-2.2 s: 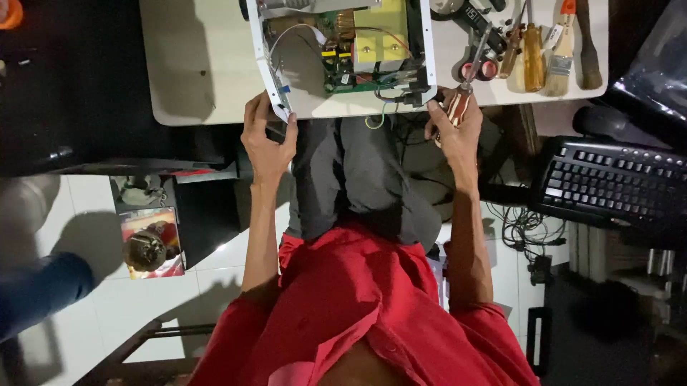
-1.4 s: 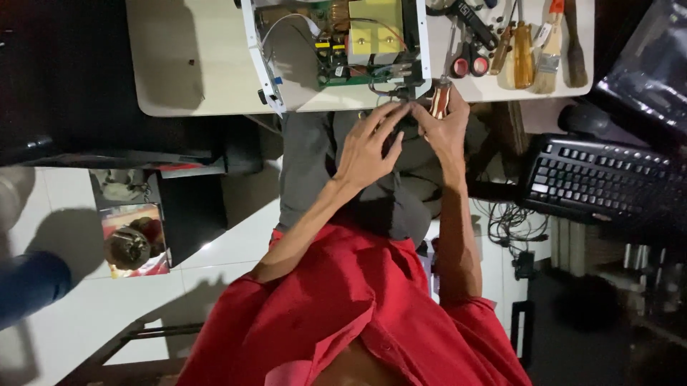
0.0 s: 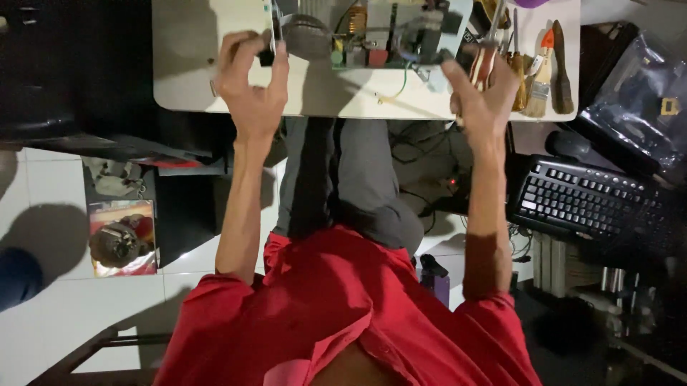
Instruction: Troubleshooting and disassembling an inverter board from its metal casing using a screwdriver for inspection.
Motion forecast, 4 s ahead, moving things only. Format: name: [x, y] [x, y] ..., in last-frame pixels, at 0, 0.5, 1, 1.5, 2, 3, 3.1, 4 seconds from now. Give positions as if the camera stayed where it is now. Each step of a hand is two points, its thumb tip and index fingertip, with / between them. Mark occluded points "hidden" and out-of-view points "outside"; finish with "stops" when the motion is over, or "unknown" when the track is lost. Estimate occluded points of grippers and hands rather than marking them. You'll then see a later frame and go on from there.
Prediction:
inverter in open white metal casing: [363, 30] [363, 11] [361, 7] [358, 3] [345, 1] [340, 28] [338, 27] [349, 33]
screwdriver with red and white patterned handle: [484, 56] outside outside [461, 41] [437, 38] [398, 120] [398, 120] [396, 114]
left hand: [282, 49]/[270, 44] outside outside outside [296, 28]/outside [275, 46]/outside [278, 41]/outside [401, 82]/[391, 103]
right hand: [446, 64]/[462, 51] outside outside [421, 40]/[429, 29] [400, 42]/[417, 56] [398, 131]/[399, 108] [397, 132]/[399, 106] [400, 121]/[401, 100]

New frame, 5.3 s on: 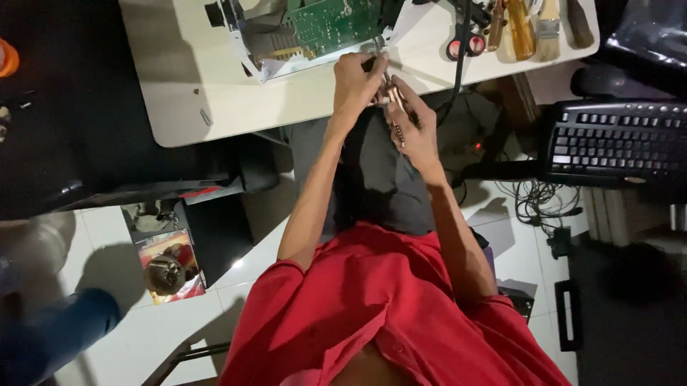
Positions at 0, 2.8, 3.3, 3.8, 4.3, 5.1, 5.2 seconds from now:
screwdriver with red and white patterned handle: [393, 96] [382, 85] [372, 83] [370, 65] stops
left hand: [384, 60]/[382, 69] [374, 53]/[362, 66] [364, 40]/[348, 35] [359, 26]/[345, 22] [360, 21]/[342, 18] stops
right hand: [393, 109]/[393, 80] [385, 77]/[378, 68] [374, 90]/[371, 61] [372, 72]/[366, 44] [371, 65]/[367, 44] [373, 69]/[371, 42] [376, 71]/[373, 45]

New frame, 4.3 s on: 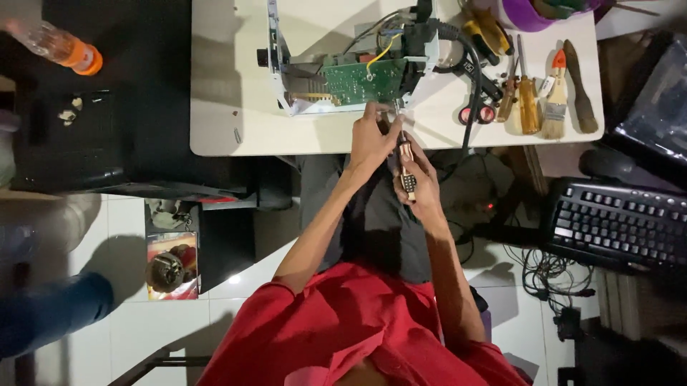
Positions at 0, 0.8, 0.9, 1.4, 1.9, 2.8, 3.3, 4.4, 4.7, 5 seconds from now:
left hand: [400, 116]/[385, 109] [401, 114]/[388, 106] [401, 114]/[386, 106] [401, 114]/[386, 106] [405, 113]/[387, 107] [403, 113]/[389, 108] [404, 116]/[388, 108] [405, 120]/[395, 118] [401, 120]/[395, 121] [402, 120]/[392, 115]
right hand: [405, 153]/[404, 133] [406, 156]/[408, 132] [408, 158]/[409, 134] [399, 160]/[406, 136] [416, 158]/[412, 138] [418, 160]/[410, 137] [401, 161]/[409, 139] [407, 165]/[399, 164] [415, 164]/[396, 163] [407, 164]/[400, 164]

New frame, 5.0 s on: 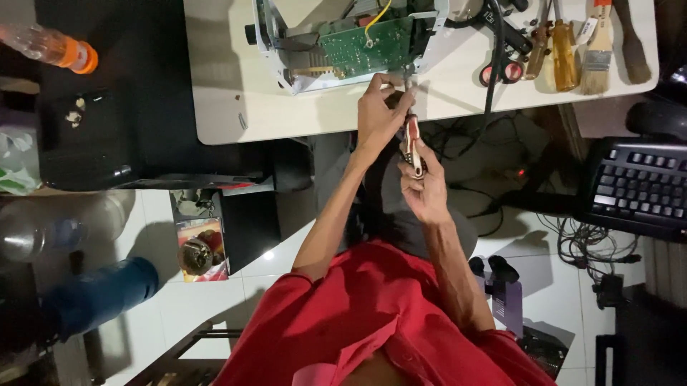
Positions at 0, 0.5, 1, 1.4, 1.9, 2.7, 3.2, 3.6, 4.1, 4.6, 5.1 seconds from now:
left hand: [412, 91]/[402, 86] [413, 92]/[402, 81] [413, 88]/[402, 82] [412, 90]/[402, 71] [410, 92]/[402, 71] [411, 87]/[399, 76] [409, 87]/[401, 76] [409, 86]/[401, 79] [405, 83]/[400, 73] stops
right hand: [419, 141]/[412, 140] [418, 139]/[405, 142] [423, 142]/[411, 137] [417, 144]/[413, 133] [419, 142]/[406, 141] [416, 143]/[407, 136] [421, 138]/[410, 137] [417, 140]/[406, 136] [414, 143]/[404, 139] [418, 139]/[413, 126] [418, 137]/[409, 128]

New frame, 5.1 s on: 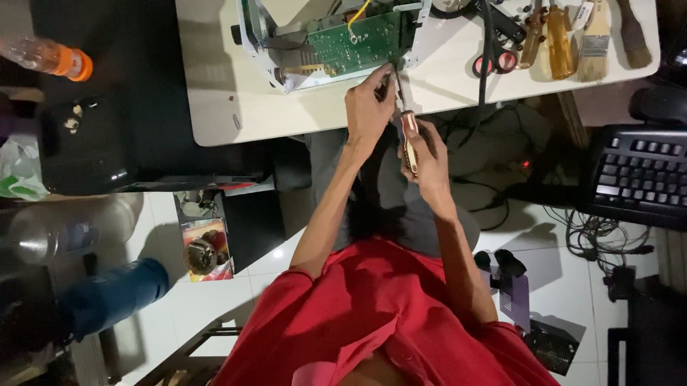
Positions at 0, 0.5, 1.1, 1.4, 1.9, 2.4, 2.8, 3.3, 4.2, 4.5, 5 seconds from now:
screwdriver with red and white patterned handle: [407, 120] [405, 120] [405, 118] [405, 118] [403, 118] [404, 118] [404, 119] [404, 120] [407, 129] [427, 143] [450, 165]
left hand: [393, 81]/[390, 67] [391, 82]/[390, 69] [393, 82]/[390, 67] [395, 81]/[390, 67] [393, 81]/[393, 64] [394, 78]/[392, 66] [394, 80]/[391, 66] [393, 81]/[391, 67] [398, 77]/[396, 70] [423, 84]/[423, 75] [434, 79]/[435, 66]
right hand: [412, 132]/[404, 123] [408, 136]/[402, 128] [409, 133]/[403, 133] [416, 130]/[400, 127] [411, 134]/[404, 132] [409, 133]/[403, 130] [416, 129]/[402, 129] [404, 133]/[403, 129] [405, 146]/[410, 139] [424, 157]/[430, 149] [444, 174]/[445, 172]

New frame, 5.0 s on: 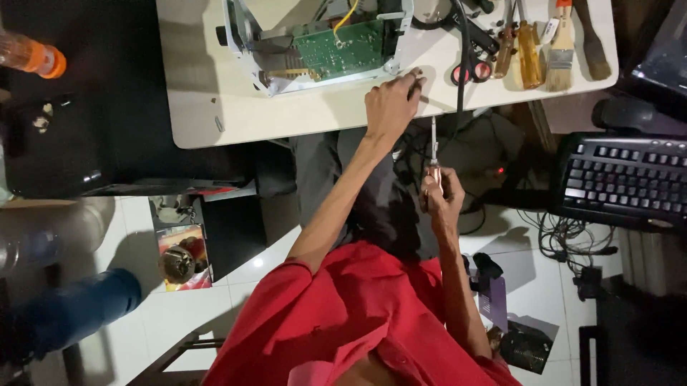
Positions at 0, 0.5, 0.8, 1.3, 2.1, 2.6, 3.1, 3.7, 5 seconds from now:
inverter in open white metal casing: [321, 38] [321, 38] [321, 38] [327, 32] [323, 65] [324, 74] [320, 56] [319, 75] [336, 98]
screwdriver with red and white patterned handle: [434, 167] [455, 158] [510, 34] outside [465, 43] [468, 71] [446, 18] [459, 78] [462, 139]
left hand: [417, 83]/[418, 70] [365, 96]/[367, 91] [201, 2]/outside [243, 7]/outside [244, 91]/[211, 45] [251, 105]/[214, 61] [238, 55]/[238, 56] [260, 116]/[215, 56] [288, 161]/[243, 108]
right hand: [428, 176]/[428, 174] [429, 155]/[431, 175] [466, 39]/[469, 16] outside [431, 62]/[433, 52] [433, 85]/[436, 72] [416, 25]/[415, 24] [428, 92]/[429, 79] [430, 155]/[436, 141]

